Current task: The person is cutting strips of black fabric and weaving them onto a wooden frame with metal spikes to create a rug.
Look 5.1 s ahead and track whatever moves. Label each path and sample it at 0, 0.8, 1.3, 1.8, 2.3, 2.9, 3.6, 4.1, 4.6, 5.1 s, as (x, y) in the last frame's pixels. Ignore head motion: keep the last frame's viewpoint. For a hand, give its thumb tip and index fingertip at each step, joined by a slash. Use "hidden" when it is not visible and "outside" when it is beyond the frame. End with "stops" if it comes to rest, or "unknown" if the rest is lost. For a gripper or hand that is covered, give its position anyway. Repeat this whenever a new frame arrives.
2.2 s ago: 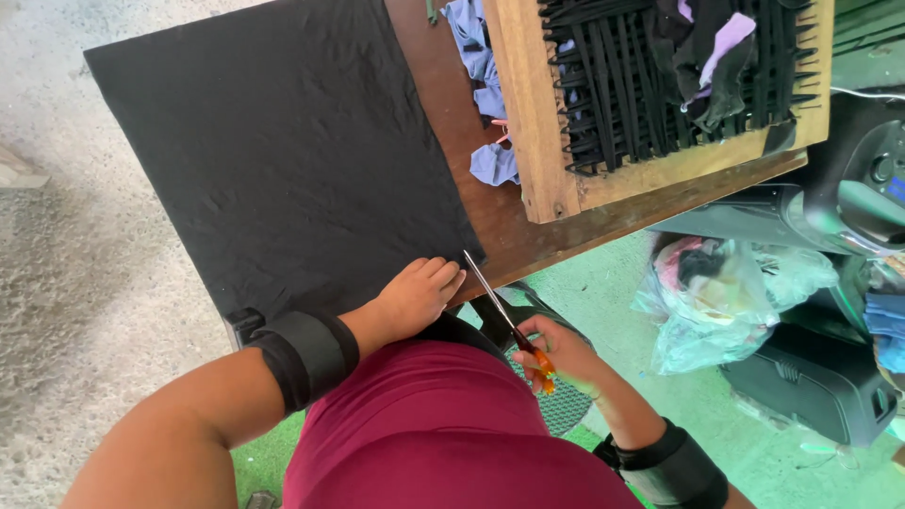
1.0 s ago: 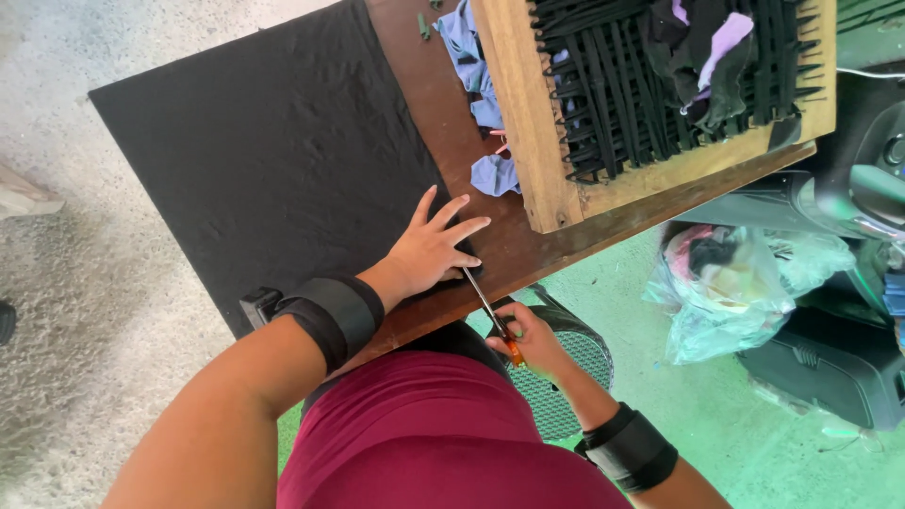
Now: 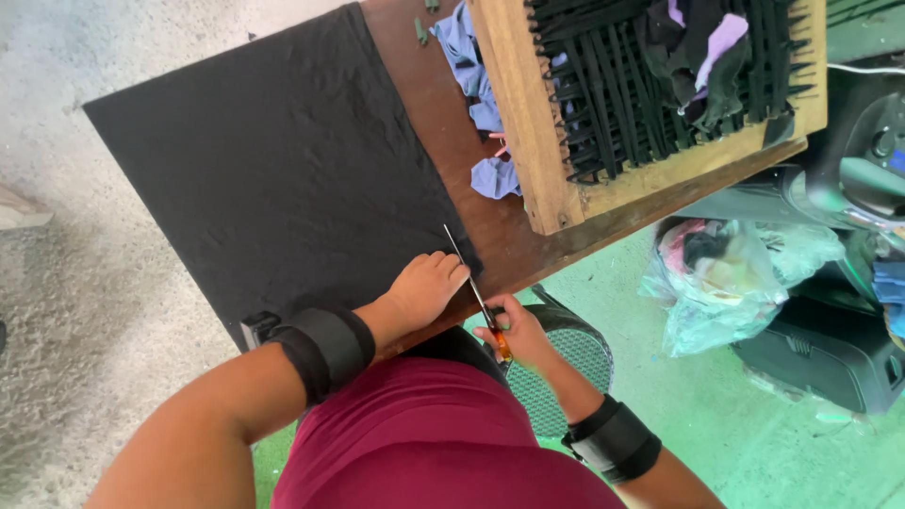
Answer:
orange-handled scissors: (484, 307) (528, 325) (517, 316) (497, 310) (486, 305) (481, 298) (479, 299) (473, 293) (470, 288) (461, 277)
left hand: (455, 286)/(470, 272) (455, 306)/(474, 271) (447, 304)/(460, 276) (452, 298)/(471, 263) (450, 304)/(469, 265) (457, 306)/(470, 267) (456, 315)/(461, 261) (453, 317)/(463, 272) (456, 326)/(465, 273) (456, 310)/(466, 275)
right hand: (474, 333)/(485, 310) (538, 364)/(531, 346) (521, 340)/(524, 334) (494, 337)/(502, 322) (482, 333)/(489, 310) (475, 323)/(484, 305) (471, 325)/(481, 307) (467, 318)/(475, 304) (462, 313)/(470, 297) (454, 301)/(459, 285)

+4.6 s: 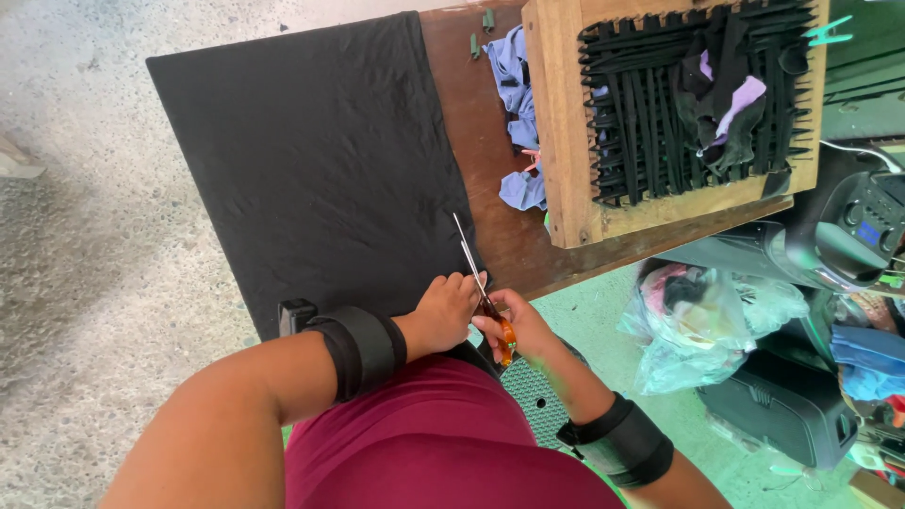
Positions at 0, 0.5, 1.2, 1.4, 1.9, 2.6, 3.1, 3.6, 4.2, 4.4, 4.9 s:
orange-handled scissors: (485, 297) (479, 286) (484, 287) (486, 288) (497, 282) (498, 297) (486, 289) (483, 274) (474, 274) (478, 272) (484, 273)
large black fabric sheet: (320, 173) (317, 175) (313, 172) (313, 171) (316, 177) (316, 183) (311, 177) (308, 181) (307, 185) (306, 190) (324, 175)
left hand: (465, 332)/(479, 282) (467, 317)/(479, 284) (464, 309)/(475, 279) (446, 299)/(467, 277) (472, 314)/(491, 269) (478, 334)/(495, 282) (467, 340)/(486, 287) (455, 345)/(477, 289) (437, 131)/(417, 60) (449, 127)/(430, 57) (449, 291)/(471, 252)
right hand: (476, 320)/(483, 306) (471, 308)/(474, 293) (475, 311)/(483, 295) (477, 313)/(485, 294) (487, 305)/(496, 285) (488, 320)/(495, 298) (479, 316)/(484, 294) (478, 301)/(476, 259) (469, 308)/(476, 259) (471, 304)/(479, 257) (476, 301)/(483, 267)

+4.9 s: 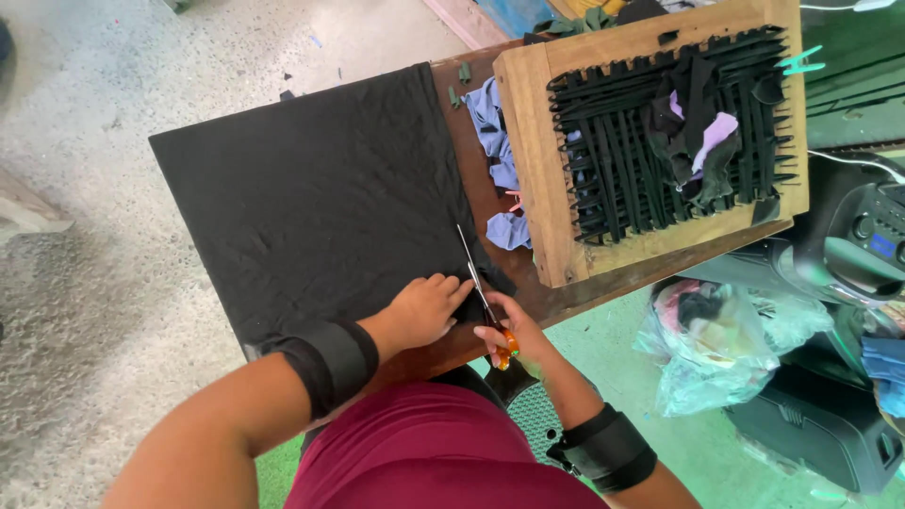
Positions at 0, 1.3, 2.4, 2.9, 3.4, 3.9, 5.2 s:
orange-handled scissors: (485, 304) (483, 303) (473, 284) (468, 269) (461, 257) (466, 263) (467, 274)
left hand: (451, 324)/(471, 285) (475, 335)/(482, 281) (485, 338)/(474, 307) (472, 337)/(475, 312) (469, 342)/(471, 309) (448, 307)/(454, 300) (444, 291)/(451, 256)
right hand: (478, 332)/(485, 298) (476, 325)/(482, 315) (464, 303)/(473, 294) (459, 287)/(470, 279) (451, 277)/(462, 265) (458, 287)/(465, 264) (455, 297)/(472, 283)

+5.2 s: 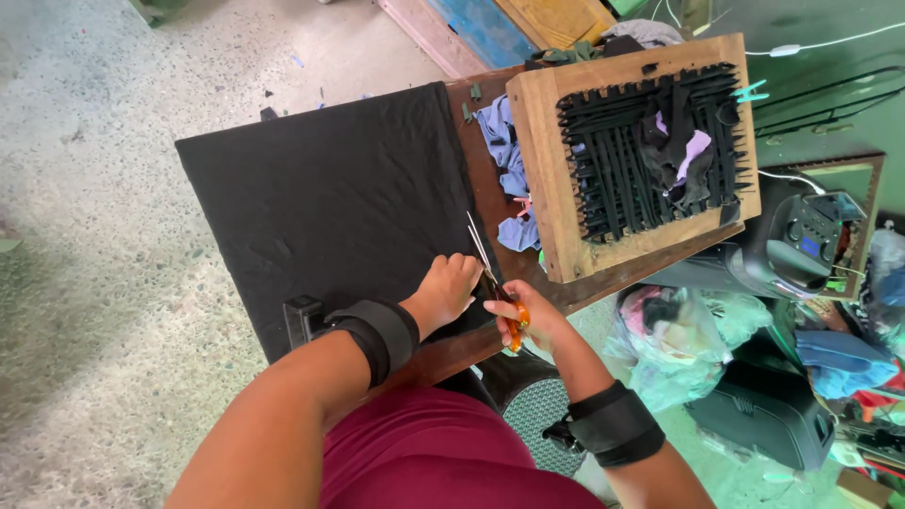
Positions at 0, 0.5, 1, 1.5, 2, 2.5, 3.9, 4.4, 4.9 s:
orange-handled scissors: (495, 284) (511, 303) (502, 296) (484, 280) (482, 274) (480, 262) (474, 243) (477, 249) (505, 283)
large black fabric sheet: (342, 233) (336, 241) (340, 237) (343, 238) (343, 238) (345, 239) (343, 239) (345, 238) (355, 252)
left hand: (468, 302)/(475, 270) (470, 293)/(498, 263) (470, 305)/(479, 273) (469, 304)/(486, 269) (470, 316)/(477, 295) (471, 322)/(475, 298) (457, 326)/(467, 302) (388, 346)/(388, 341) (429, 392)/(425, 385)
right hand: (488, 305)/(497, 293) (506, 324)/(512, 313) (494, 316)/(501, 302) (474, 304)/(483, 290) (472, 295)/(482, 282) (473, 281)/(481, 272) (475, 260)/(475, 268) (472, 269)/(465, 264) (503, 304)/(493, 289)

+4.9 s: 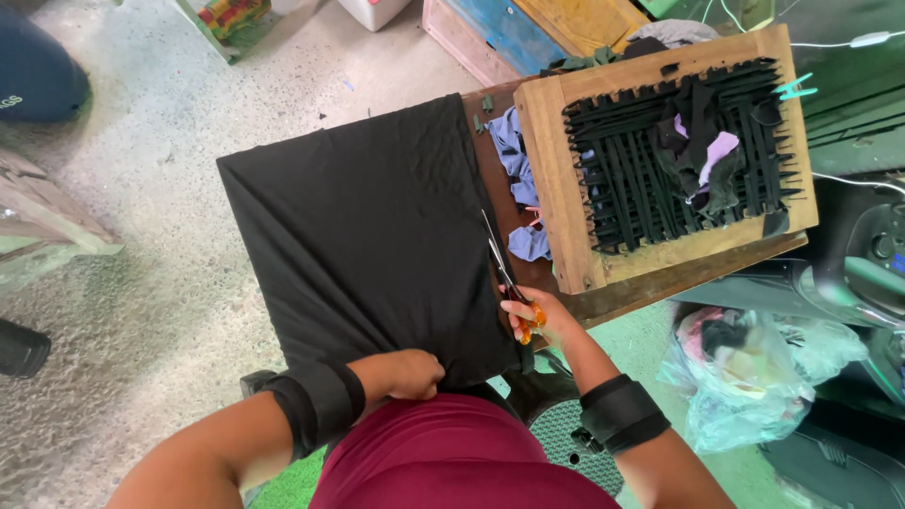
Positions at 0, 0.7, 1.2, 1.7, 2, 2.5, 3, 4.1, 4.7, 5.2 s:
orange-handled scissors: (509, 283) (497, 287) (491, 284) (486, 270) (485, 262) (482, 255) (479, 245) (471, 226) (464, 214) (463, 200)
large black fabric sheet: (368, 250) (360, 243) (358, 237) stops
left hand: (431, 389)/(429, 383) (474, 327)/(498, 280) (478, 323)/(487, 295) (481, 329)/(480, 303) (481, 332)/(480, 308) (481, 337)/(486, 302) (481, 338)/(487, 302) (479, 342)/(496, 287) stops
right hand: (504, 304)/(499, 289) (488, 309)/(499, 297) (477, 303)/(490, 292) (475, 288)/(489, 278) (471, 281)/(490, 269) (469, 271)/(486, 260) (466, 260)/(480, 254) (456, 240)/(469, 236) (451, 228)/(466, 223) (446, 213)/(463, 209)

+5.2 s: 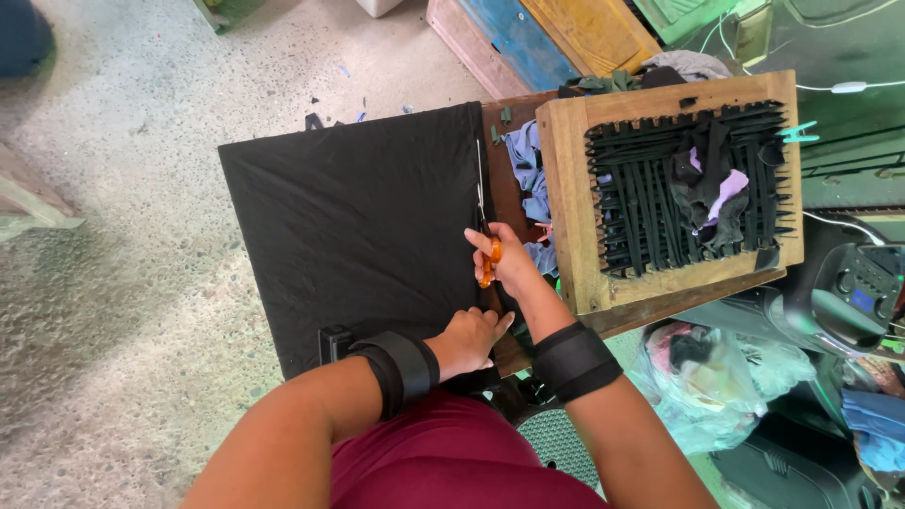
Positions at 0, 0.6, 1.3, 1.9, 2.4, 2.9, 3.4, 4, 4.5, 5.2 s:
orange-handled scissors: (484, 219) (481, 226) (496, 245) (506, 295) (503, 283) (491, 265) (488, 251) (483, 234) (480, 225) (480, 218)
large black fabric sheet: (368, 243) (371, 260) (380, 265) (372, 273) (358, 266) (367, 254) stops
left hand: (487, 365)/(510, 313) (372, 381)/(376, 333) (395, 413)/(396, 406) (464, 331)/(488, 292) (483, 320)/(484, 286) (487, 322)/(486, 306) (486, 328)/(488, 305) (488, 331)/(491, 299) (487, 331)/(504, 282) (489, 341)/(508, 288)
right hand: (468, 232)/(480, 227) (462, 246)/(479, 231) (488, 278)/(512, 262) (495, 324)/(514, 303) (489, 299)/(500, 298) (476, 284)/(492, 272) (476, 268)/(491, 255) (471, 249)/(484, 242) (468, 240)/(478, 245) (467, 233)/(474, 236)

